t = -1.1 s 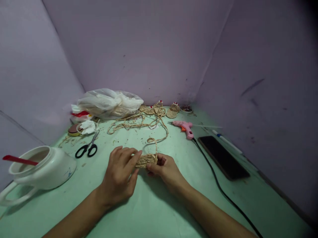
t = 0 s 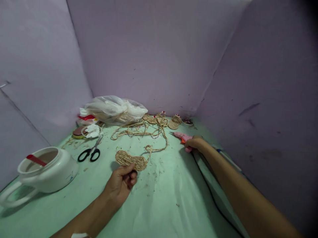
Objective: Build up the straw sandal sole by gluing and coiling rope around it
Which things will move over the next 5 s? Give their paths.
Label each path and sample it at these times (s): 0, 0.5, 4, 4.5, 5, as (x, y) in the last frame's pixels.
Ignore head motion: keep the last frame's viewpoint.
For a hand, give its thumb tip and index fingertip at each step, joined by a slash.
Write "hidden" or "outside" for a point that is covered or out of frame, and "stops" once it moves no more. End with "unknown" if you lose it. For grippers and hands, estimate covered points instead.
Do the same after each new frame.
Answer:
pink hot glue gun: (185, 138) (183, 142) (173, 159) stops
right hand: (182, 132)/(183, 130) (181, 154)/(176, 152) (172, 170)/(176, 175) (177, 166)/(170, 171) (177, 167)/(172, 174)

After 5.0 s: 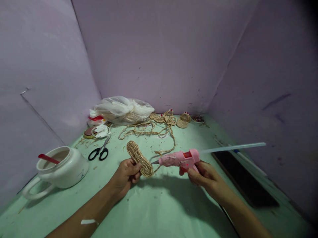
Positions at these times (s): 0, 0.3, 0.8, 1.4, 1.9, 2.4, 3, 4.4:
woven straw sandal sole: (140, 159) (140, 159) (141, 160) (144, 163) (145, 164) (146, 167) (147, 167) (148, 170)
left hand: (145, 165)/(142, 167) (145, 165)/(142, 167) (147, 167)/(143, 169) (148, 169)/(144, 171) (150, 170)/(146, 174) (150, 172)/(148, 175) (151, 174)/(149, 177) (152, 177)/(150, 181)

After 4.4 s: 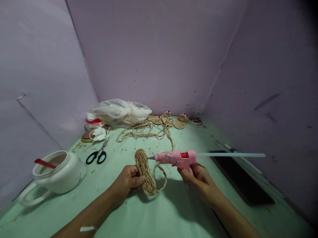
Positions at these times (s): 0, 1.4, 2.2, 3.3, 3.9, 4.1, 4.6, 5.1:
woven straw sandal sole: (146, 172) (134, 167) (150, 186) (154, 187) stops
pink hot glue gun: (179, 159) hidden (192, 139) stops
braided straw rope: (172, 145) (172, 145) (172, 145) (169, 160) (173, 162) (173, 161) (173, 158) (175, 156)
left hand: (149, 179)/(148, 183) (138, 172)/(131, 176) (145, 194)/(149, 197) (153, 199)/(158, 200) (157, 198)/(159, 203) (157, 199)/(157, 207) stops

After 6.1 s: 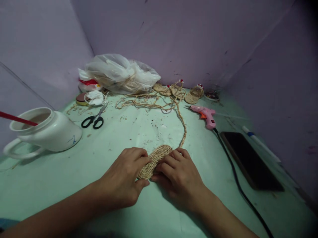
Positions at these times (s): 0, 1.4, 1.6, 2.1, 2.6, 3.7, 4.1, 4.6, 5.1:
braided straw rope: (185, 132) (184, 132) (184, 131) (180, 133) (180, 136) stops
left hand: (144, 179)/(152, 164) (146, 172)/(146, 170) (144, 173)/(149, 164) (148, 173)/(151, 161) (151, 170)/(151, 163) (149, 176)/(151, 163) (150, 176)/(151, 162) (151, 173)/(152, 163) (151, 172)/(150, 164)
right hand: (153, 173)/(156, 173) (163, 165)/(170, 170) (173, 165)/(173, 164) (171, 172)/(176, 173) (167, 167)/(171, 173) (171, 172)/(168, 171) (170, 171)/(169, 175) (170, 169)/(171, 175) (165, 167)/(171, 176)

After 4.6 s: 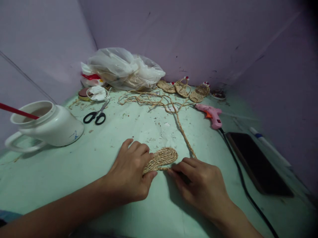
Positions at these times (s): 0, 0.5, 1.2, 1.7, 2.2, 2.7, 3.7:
woven straw sandal sole: (160, 159) (161, 159) (162, 158) (162, 158) (162, 158) (162, 157) (152, 163)
braided straw rope: (185, 136) (184, 136) (184, 136) (184, 137) (187, 134) (190, 131) (191, 136)
left hand: (154, 172)/(154, 162) (153, 171)/(153, 162) (153, 166)/(153, 166) stops
right hand: (173, 169)/(174, 175) (168, 166)/(175, 176) (168, 166)/(174, 176) (170, 166)/(174, 173) (174, 166)/(179, 173) (177, 163)/(180, 168) (162, 167)/(157, 169)

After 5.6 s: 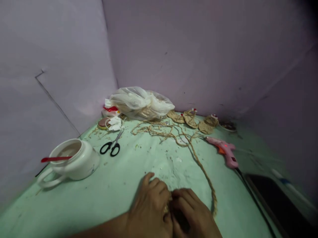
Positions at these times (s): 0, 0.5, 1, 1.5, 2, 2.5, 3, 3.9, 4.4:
woven straw sandal sole: (167, 208) (168, 193) (167, 190) (169, 192) (168, 190) (168, 191) (166, 193) (169, 191) (167, 193)
braided straw rope: hidden (213, 180) (215, 185) (217, 189) (217, 183) (217, 188) (217, 182) stops
left hand: (168, 208)/(170, 204) (168, 196)/(168, 197) (168, 195)/(168, 198) (170, 197)/(169, 195) (169, 195)/(170, 193) (169, 196)/(169, 194) (168, 194)/(172, 192) (167, 196)/(170, 195) (166, 198)/(170, 196)

